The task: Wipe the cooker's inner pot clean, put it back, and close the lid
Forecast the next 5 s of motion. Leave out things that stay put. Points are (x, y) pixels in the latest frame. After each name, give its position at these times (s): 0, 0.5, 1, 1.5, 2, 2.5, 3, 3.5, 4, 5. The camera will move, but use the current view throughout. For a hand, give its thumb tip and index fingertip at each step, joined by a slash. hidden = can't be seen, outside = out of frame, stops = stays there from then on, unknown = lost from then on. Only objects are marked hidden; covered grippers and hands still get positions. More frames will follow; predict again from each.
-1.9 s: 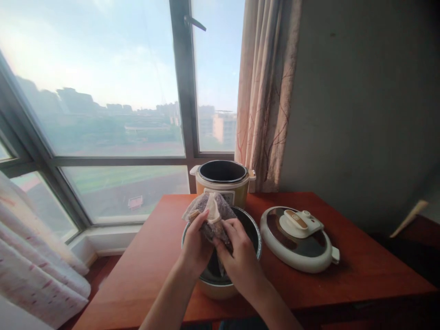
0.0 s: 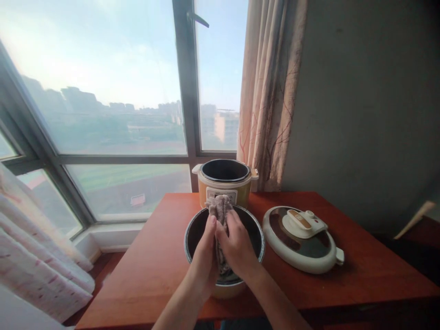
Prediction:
gray cloth with cream edging: (221, 225) (228, 230) (220, 230) (238, 280) (239, 282) (229, 283) (237, 283) (244, 281) (237, 285) (239, 282)
inner pot with black interior: (224, 251) (224, 251) (224, 251) (224, 251) (224, 249) (226, 253) (227, 254) (227, 256) (230, 258) (228, 254)
left hand: (217, 217)/(223, 206) (216, 224)/(229, 212) (205, 244)/(210, 239) (191, 252)/(186, 266) (194, 250)/(187, 268) (194, 250)/(188, 266) (194, 248)/(189, 266) (188, 249)/(185, 253) (212, 279)/(217, 287) (212, 282)/(221, 286)
right hand: (219, 220)/(216, 214) (227, 225)/(227, 219) (239, 234)/(229, 238) (255, 308)/(235, 301) outside/(247, 325) (225, 314)/(228, 276) (236, 307)/(242, 278) (238, 305)/(246, 280) (228, 305)/(242, 283) (228, 303)/(241, 278)

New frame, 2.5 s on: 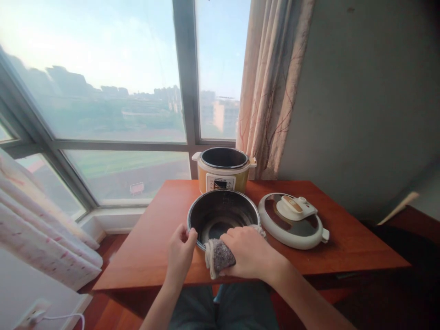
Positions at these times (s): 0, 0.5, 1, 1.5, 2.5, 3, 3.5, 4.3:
gray cloth with cream edging: (225, 254) (233, 254) (239, 252) (232, 256) (235, 253) (239, 256) (239, 252) (231, 254)
left hand: (194, 228)/(189, 241) (194, 226)/(190, 241) (189, 227)/(186, 230) (211, 251)/(215, 257) (211, 253)/(219, 256) (196, 236)/(199, 247) (187, 232)/(199, 229) (198, 248)/(208, 249)
right hand: (222, 277)/(225, 249) (231, 272)/(237, 251) (233, 271)/(241, 252) (224, 271)/(236, 254) (225, 269)/(236, 250) (233, 274)/(241, 250) (232, 267)/(238, 248) (221, 271)/(231, 256)

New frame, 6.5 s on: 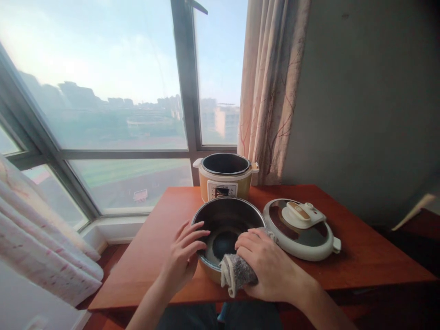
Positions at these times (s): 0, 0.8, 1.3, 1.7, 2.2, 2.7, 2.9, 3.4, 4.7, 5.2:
left hand: (198, 250)/(210, 252) (198, 241)/(204, 247) (191, 235)/(202, 238) (212, 267)/(224, 259) (210, 251)/(214, 258) (192, 229)/(199, 238) (190, 235)/(204, 235) (219, 266)/(226, 268) (199, 250)/(212, 246) (205, 251)/(208, 256)

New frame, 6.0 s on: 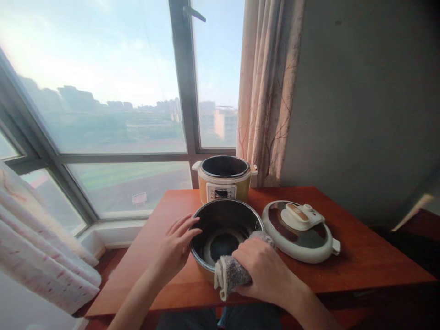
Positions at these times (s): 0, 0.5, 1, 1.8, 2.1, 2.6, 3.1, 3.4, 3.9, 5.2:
gray cloth with cream edging: (236, 270) (234, 271) (239, 272) (237, 271) (237, 272) (236, 273) (241, 270) (244, 271) (262, 258) hidden
left hand: (186, 241)/(202, 235) (211, 267)/(218, 273) (191, 241)/(197, 248) (190, 234)/(201, 237) (203, 263)/(211, 265) (207, 263)/(209, 269) (188, 227)/(198, 232) (187, 221)/(203, 212) (258, 283)/(268, 255) unknown
right hand: (233, 289)/(239, 269) (233, 288)/(239, 271) (238, 295)/(243, 269) (237, 291)/(242, 270) (237, 288)/(241, 270) (236, 296)/(241, 273) (242, 290)/(242, 268) (248, 274)/(242, 249) (278, 251)/(271, 242) (255, 218)/(237, 234)

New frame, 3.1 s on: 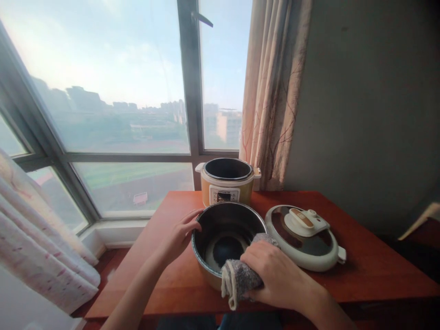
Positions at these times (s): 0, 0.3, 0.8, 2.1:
gray cloth with cream edging: (244, 276) (247, 278) (266, 264) hidden
left hand: (191, 229)/(201, 235) (190, 223)/(206, 215) (262, 291)/(273, 261) unknown
right hand: (245, 298)/(246, 274) (252, 281)/(246, 254) (282, 258)/(274, 248) (261, 223)/(241, 239)

